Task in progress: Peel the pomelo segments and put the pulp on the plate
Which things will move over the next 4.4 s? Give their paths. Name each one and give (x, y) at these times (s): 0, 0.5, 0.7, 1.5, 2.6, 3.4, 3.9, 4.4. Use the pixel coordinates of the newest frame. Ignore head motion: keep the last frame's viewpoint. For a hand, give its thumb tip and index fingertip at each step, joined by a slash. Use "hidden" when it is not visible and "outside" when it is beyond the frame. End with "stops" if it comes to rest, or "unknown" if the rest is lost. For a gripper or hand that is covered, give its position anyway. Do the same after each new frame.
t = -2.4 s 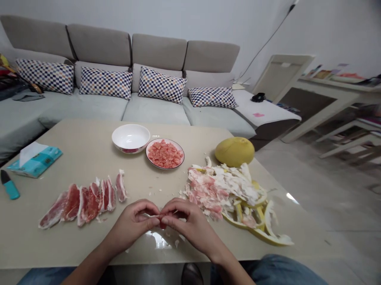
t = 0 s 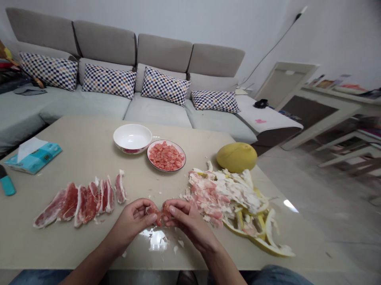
pink pomelo pulp piece: (160, 215) (147, 210) (158, 216) (163, 145) hidden hidden hidden hidden
pink pomelo pulp piece: hidden hidden hidden hidden (154, 209) (157, 214) (155, 216) (177, 238)
left hand: (159, 215)/(157, 212) (158, 211)/(157, 206) (160, 214)/(157, 215) (168, 140)/(166, 139) (150, 204)/(150, 199) (155, 212)/(154, 207) (154, 213)/(152, 207) (178, 244)/(173, 231)
right hand: (169, 208)/(164, 208) (161, 214)/(159, 206) (158, 219)/(159, 212) (175, 146)/(174, 142) (173, 143)/(173, 139) unknown

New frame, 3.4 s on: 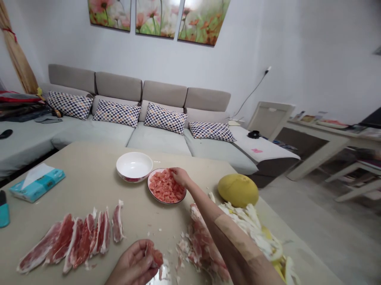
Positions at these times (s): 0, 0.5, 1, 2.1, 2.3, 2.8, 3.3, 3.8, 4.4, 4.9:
pink pomelo pulp piece: (155, 257) (154, 260) outside (170, 283) (157, 264) (148, 255) (172, 272) (162, 267) (164, 275) (161, 274)
left hand: (154, 253)/(153, 248) (153, 255)/(150, 248) outside/(173, 281) (167, 283)/(165, 279) (158, 267)/(158, 264) (148, 259)/(147, 256) (173, 281)/(169, 270) (165, 271)/(161, 252) (171, 280)/(164, 267) (169, 280)/(161, 265)

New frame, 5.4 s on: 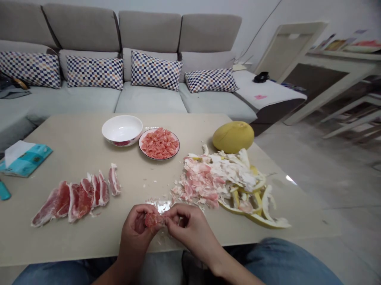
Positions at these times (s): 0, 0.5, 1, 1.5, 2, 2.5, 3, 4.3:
pink pomelo pulp piece: (153, 220) (152, 224) (154, 219) (157, 215) (155, 218) (156, 214) (155, 212) (149, 208)
left hand: (161, 221)/(153, 215) (159, 222)/(151, 220) (163, 227)/(155, 217) (165, 221)/(163, 204) (163, 226)/(161, 208) (162, 220)/(161, 208) (160, 217)/(156, 207) (149, 210)/(146, 200)
right hand: (167, 220)/(162, 220) (165, 222)/(160, 224) (171, 226)/(169, 232) (170, 225)/(166, 225) (183, 210)/(180, 211) (165, 223)/(166, 204) (164, 215)/(163, 216) (166, 213)/(167, 217)

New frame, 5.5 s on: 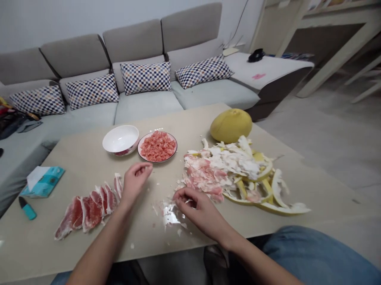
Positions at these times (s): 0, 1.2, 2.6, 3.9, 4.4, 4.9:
pink pomelo piece with white pith: hidden (171, 209) (169, 209) (173, 218) (170, 220) (168, 217)
left hand: (153, 168)/(152, 166) (171, 212)/(163, 200) (172, 218)/(159, 198) (171, 217)/(166, 206) (168, 219)/(167, 203) (168, 218)/(168, 202)
right hand: (178, 200)/(175, 203) (183, 210)/(178, 214) (179, 214)/(175, 202) (180, 210)/(177, 208) (187, 201)/(186, 204) (191, 194)/(189, 198)

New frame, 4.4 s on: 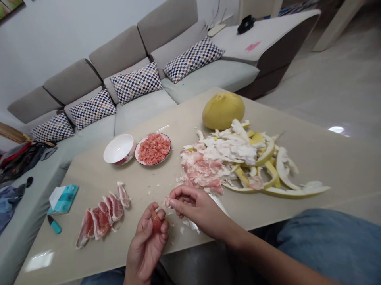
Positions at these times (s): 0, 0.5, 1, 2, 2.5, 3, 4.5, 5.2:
pink pomelo piece with white pith: (157, 222) (156, 219) (161, 213) (161, 214) (146, 204) (130, 206) (126, 207) (132, 213)
left hand: (154, 221)/(155, 205) (156, 219)/(157, 204) (161, 214)/(155, 204) (162, 216)/(162, 210) (145, 204)/(149, 201) (129, 206)/(132, 206) (126, 209)/(132, 206) (134, 219)/(135, 213)
right hand: (167, 201)/(169, 204) (178, 193)/(177, 196) (167, 215)/(165, 208) (166, 215)/(162, 214) (155, 186)/(157, 184) (144, 176)/(144, 176) (142, 162)/(145, 160) (126, 211)/(134, 213)

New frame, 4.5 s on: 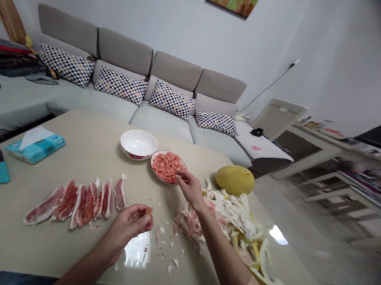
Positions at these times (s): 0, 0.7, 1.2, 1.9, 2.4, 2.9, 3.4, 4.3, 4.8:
pink pomelo piece with white pith: (148, 211) (156, 224) (152, 223) (155, 222) (155, 223) (156, 224) (153, 223) (153, 221) (154, 226)
left hand: (152, 215)/(152, 213) (158, 233)/(155, 225) (155, 222)/(154, 217) (158, 227)/(155, 220) (157, 229)/(155, 221) (155, 228)/(155, 221) (155, 225)/(156, 218) (155, 225)/(154, 219) (154, 225)/(154, 224)
right hand: (175, 175)/(174, 173) (157, 219)/(156, 224) (174, 171)/(174, 171) (156, 228)/(156, 224) (154, 229)/(154, 225) (157, 226)/(155, 224) (169, 217)/(163, 227) (156, 225)/(152, 217) (157, 223)/(155, 223)

